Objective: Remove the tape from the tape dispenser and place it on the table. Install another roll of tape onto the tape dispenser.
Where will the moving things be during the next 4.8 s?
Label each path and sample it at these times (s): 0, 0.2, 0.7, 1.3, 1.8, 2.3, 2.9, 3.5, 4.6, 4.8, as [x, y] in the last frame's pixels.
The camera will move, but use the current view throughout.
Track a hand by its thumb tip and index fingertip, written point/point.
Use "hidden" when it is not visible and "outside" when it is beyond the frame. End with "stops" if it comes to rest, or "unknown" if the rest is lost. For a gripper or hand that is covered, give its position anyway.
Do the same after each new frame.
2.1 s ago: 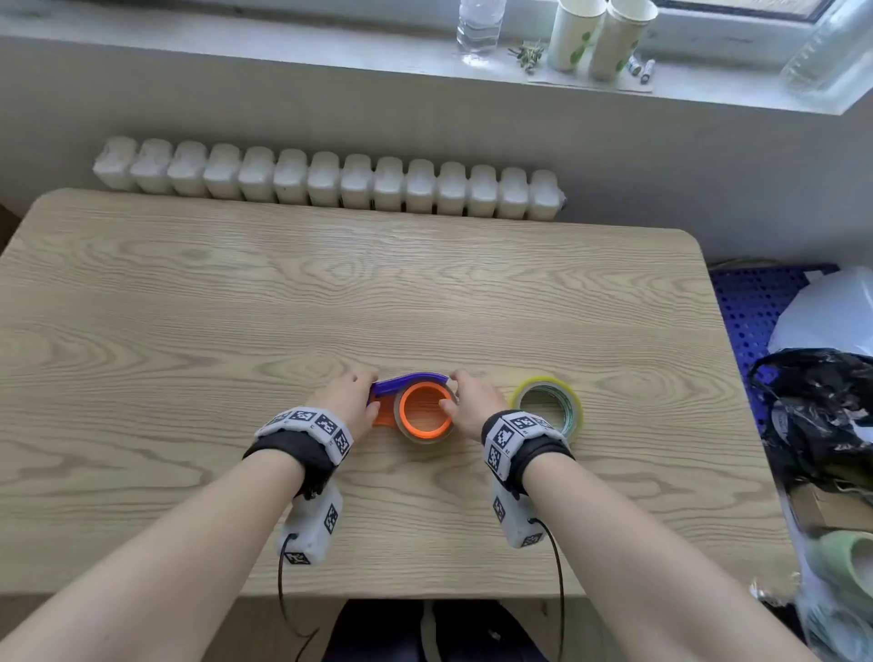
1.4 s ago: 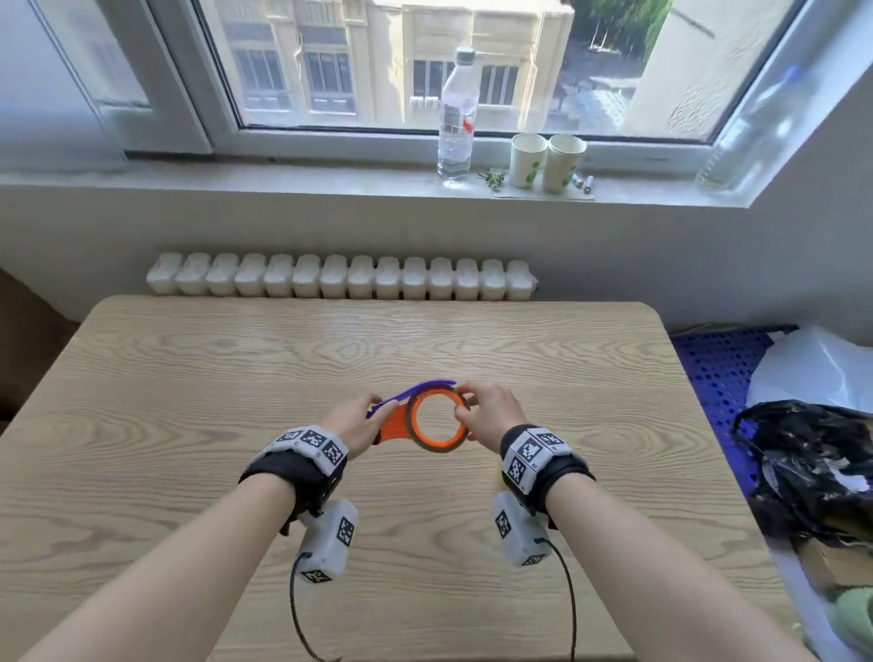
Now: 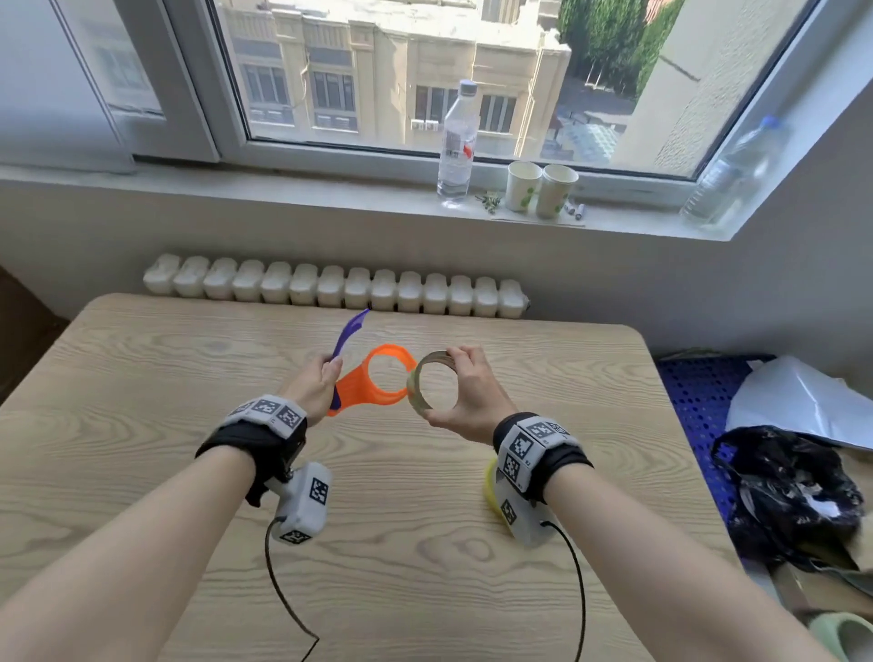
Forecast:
orange and purple tape dispenser: [366, 377] [349, 388] [356, 412] [410, 431] [425, 444] [424, 433] [439, 379] [455, 358] [450, 331] [462, 295]
thin brownish tape roll: [434, 385] [431, 411] [419, 476] [424, 487] stops
yellow tape roll: [492, 486] [492, 486] [492, 486] [492, 486] [535, 470] [548, 438] [526, 361] [504, 350] [485, 353] [475, 330]
left hand: [339, 357]/[336, 364] [319, 371]/[321, 383] [325, 396]/[329, 413] [382, 413]/[388, 413] [401, 428]/[404, 424] [403, 420]/[402, 415] [422, 372]/[412, 355] [434, 350]/[438, 330] [379, 292]/[402, 320] [426, 321]/[442, 335]
right hand: [422, 412]/[448, 350] [417, 434]/[448, 374] [407, 504]/[428, 452] [456, 497]/[488, 439] [499, 510]/[535, 451] [509, 477]/[539, 420] [473, 402]/[505, 332] [468, 398]/[493, 317] [479, 338]/[482, 333] [479, 333]/[480, 320]

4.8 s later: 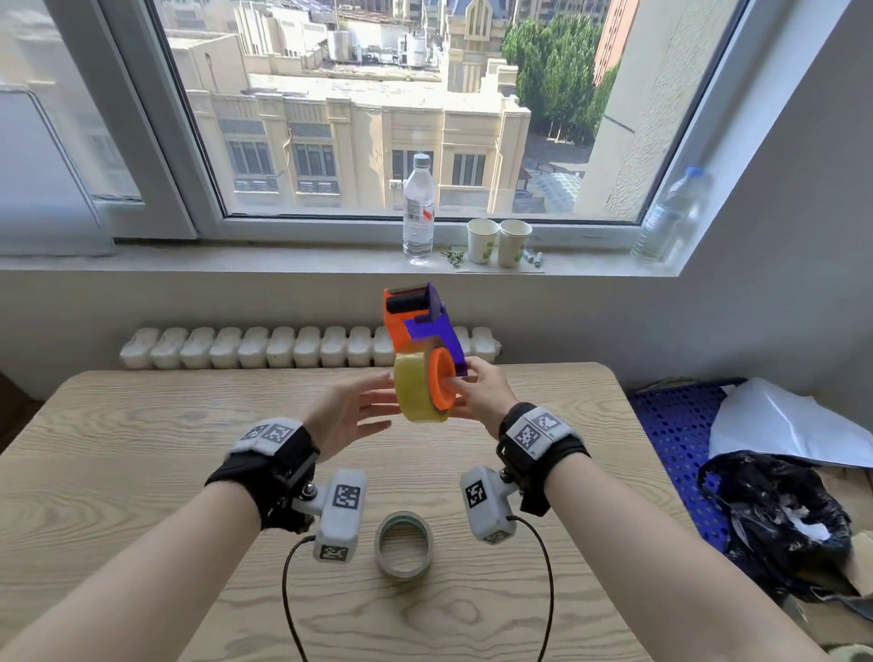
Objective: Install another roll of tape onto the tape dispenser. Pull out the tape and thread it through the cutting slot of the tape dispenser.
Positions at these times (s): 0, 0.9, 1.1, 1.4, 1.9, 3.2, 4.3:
left hand: [388, 376]/[404, 388] [416, 332]/[440, 347] [428, 363]/[446, 357] [419, 346]/[435, 351] [438, 370]/[438, 352] [436, 381]/[446, 364] [436, 386]/[442, 372]
right hand: [443, 383]/[443, 371] [429, 347]/[417, 356] [430, 342]/[424, 364] [427, 355]/[415, 363] [432, 337]/[417, 361] [428, 363]/[430, 343] [417, 370]/[408, 357]

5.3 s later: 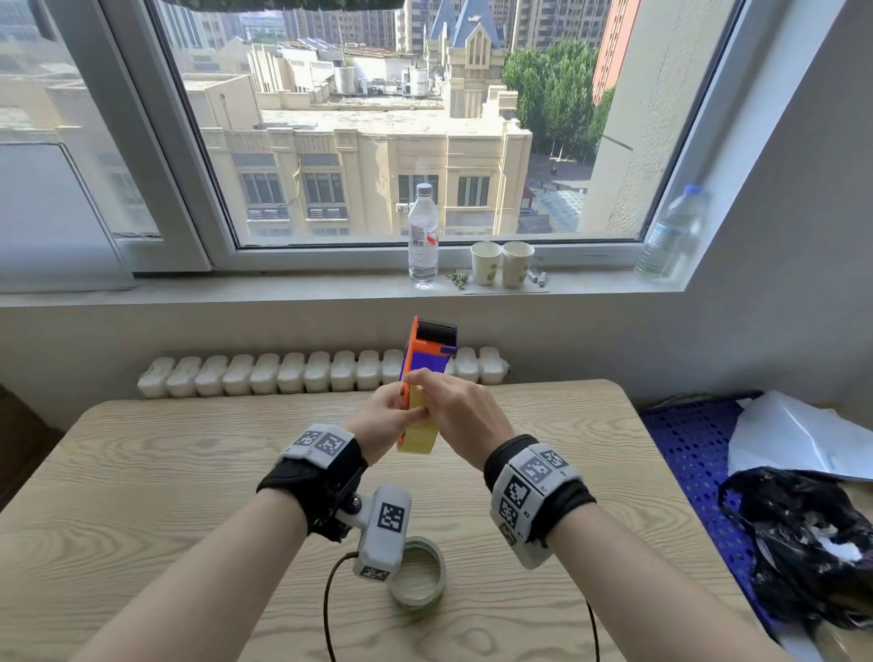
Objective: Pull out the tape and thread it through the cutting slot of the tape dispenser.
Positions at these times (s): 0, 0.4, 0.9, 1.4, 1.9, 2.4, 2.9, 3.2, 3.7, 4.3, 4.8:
orange and purple tape dispenser: [427, 364] [447, 372] [438, 369] [442, 386] [435, 398] [432, 406] [431, 411] [427, 408] [420, 412] stops
yellow tape roll: [419, 422] [428, 435] [425, 423] [424, 440] [417, 453] [412, 461] [418, 461] [415, 458] [410, 459] [416, 454] [402, 453]
left hand: [440, 406]/[441, 402] [452, 421]/[456, 414] [442, 407]/[449, 404] [447, 430]/[451, 424] [441, 440]/[447, 439] [439, 449]/[444, 448] [439, 448]/[444, 445] [434, 441]/[444, 437] [434, 447]/[438, 443] [446, 459]/[438, 442] [434, 433]/[429, 439]
right hand: [420, 393]/[407, 377] [432, 410]/[423, 385] [441, 395]/[424, 374] [447, 417]/[435, 401] [447, 429]/[440, 419] [448, 436]/[441, 432] [434, 422]/[437, 424] [438, 416]/[432, 413] [434, 419]/[431, 402] [439, 411]/[438, 412] [437, 391]/[439, 396]

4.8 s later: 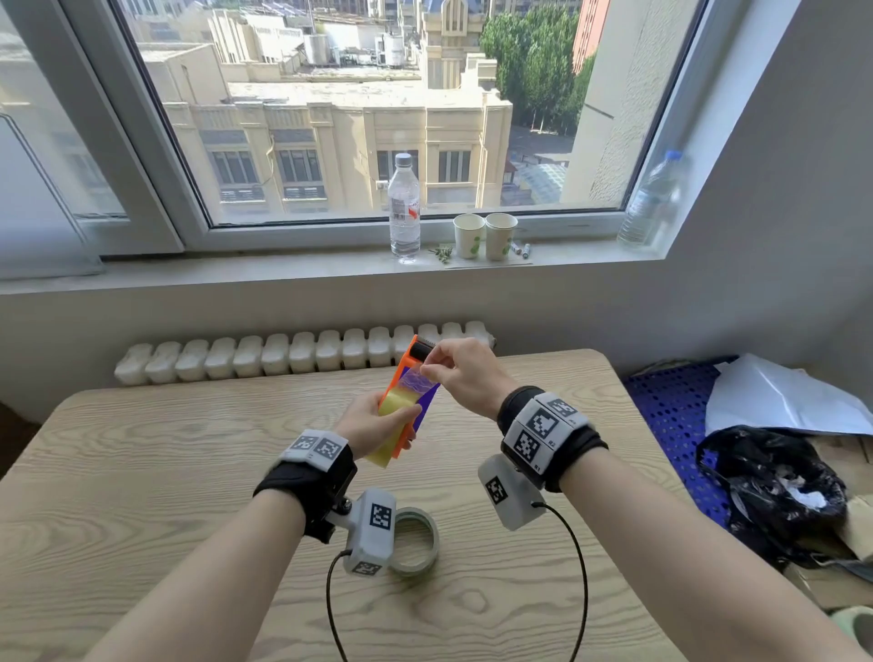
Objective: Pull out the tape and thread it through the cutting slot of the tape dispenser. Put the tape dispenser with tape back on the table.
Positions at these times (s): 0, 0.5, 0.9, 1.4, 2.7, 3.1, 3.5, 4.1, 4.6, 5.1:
orange and purple tape dispenser: [411, 388] [420, 387] [421, 380] [427, 388] [410, 394] [409, 397] [411, 396] [420, 372] [400, 368] [393, 396]
yellow tape roll: [391, 426] [397, 423] [394, 415] [401, 423] [381, 431] [384, 435] [388, 424] [390, 393] [371, 387] [349, 452]
left hand: [423, 405]/[418, 412] [429, 403]/[424, 412] [429, 388]/[421, 404] [429, 403]/[422, 410] [405, 403]/[403, 412] [395, 395]/[401, 411] [396, 369]/[388, 378] [410, 356]/[426, 381] [416, 371]/[405, 389] [404, 392]/[402, 407]
right hand: [424, 363]/[426, 368] [435, 340]/[436, 346] [448, 325]/[450, 332] [457, 335]/[460, 342] [424, 428]/[419, 384] [422, 436]/[411, 402] [409, 416]/[412, 396] [400, 363]/[417, 366] [416, 362]/[402, 371] [430, 328]/[432, 335]

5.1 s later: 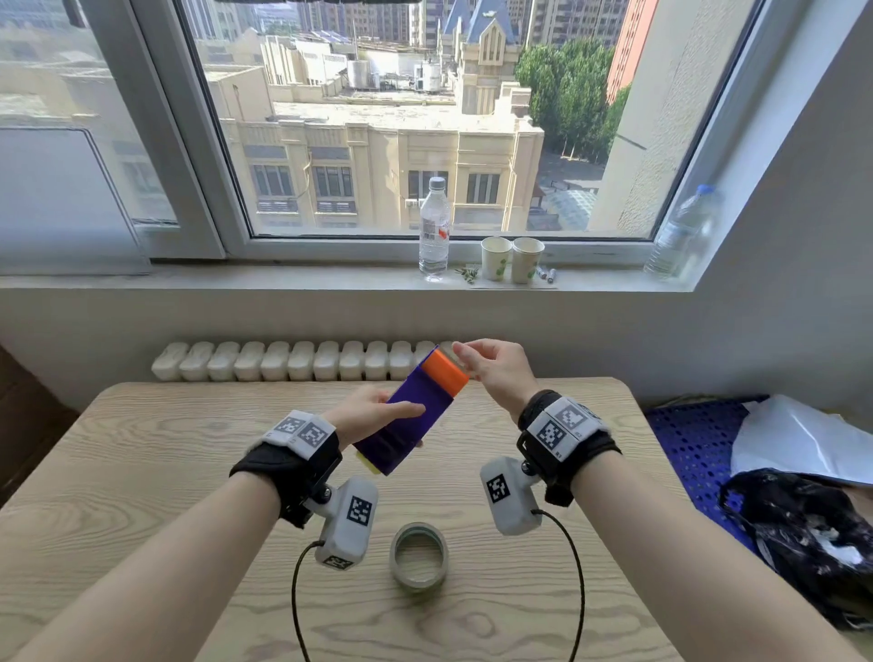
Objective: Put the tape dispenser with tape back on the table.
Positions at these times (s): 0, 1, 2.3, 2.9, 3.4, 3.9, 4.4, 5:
left hand: [426, 406]/[422, 420] [425, 423]/[424, 433] [428, 414]/[416, 433] [430, 414]/[413, 437] [429, 403]/[407, 428] [431, 405]/[412, 430] [432, 407]/[411, 431] [431, 403]/[413, 423]
right hand: [454, 346]/[455, 352] [477, 358]/[478, 376] [484, 356]/[481, 365] [481, 356]/[478, 361] [471, 359]/[467, 363] [469, 366]/[466, 372] stops

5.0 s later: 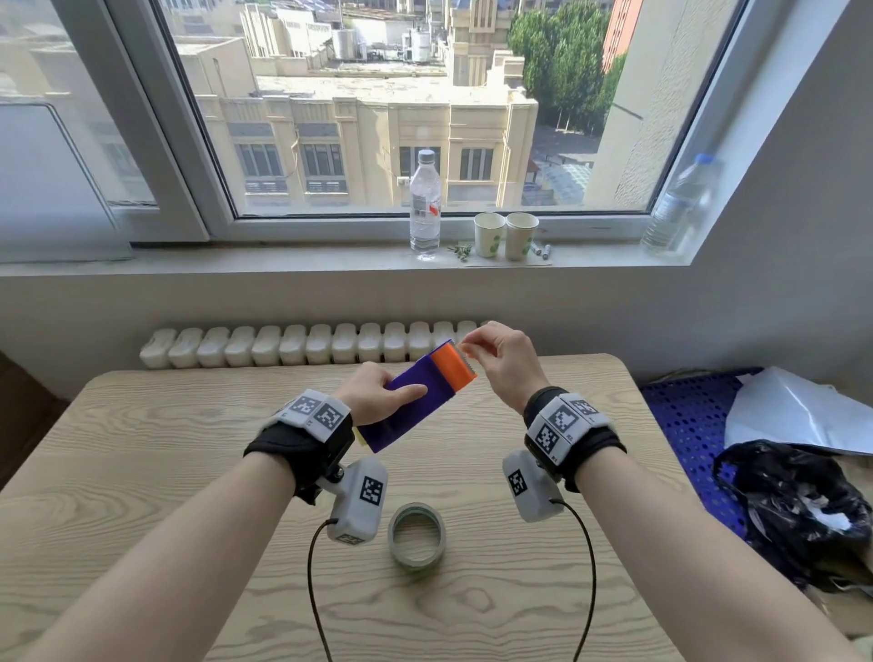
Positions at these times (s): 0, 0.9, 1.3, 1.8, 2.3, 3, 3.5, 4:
orange and purple tape dispenser: [415, 394] [403, 389] [407, 389] [401, 382] [394, 384] [386, 411] [374, 468] [372, 477]
yellow tape roll: [363, 438] [366, 436] [361, 434] [355, 431] [349, 428] [362, 407] [339, 475] [343, 484]
left hand: [424, 386]/[406, 406] [415, 374]/[404, 401] [413, 382]/[401, 406] [404, 379]/[396, 399] [399, 381]/[392, 399] [391, 417]/[372, 428] [381, 483]/[354, 486] [385, 495]/[359, 494]
right hand: [466, 347]/[461, 350] [441, 361]/[438, 374] [445, 334]/[443, 335] [456, 319]/[449, 327] [456, 334]/[452, 332] [440, 376]/[442, 361] [427, 480]/[431, 477] [426, 510]/[435, 498]

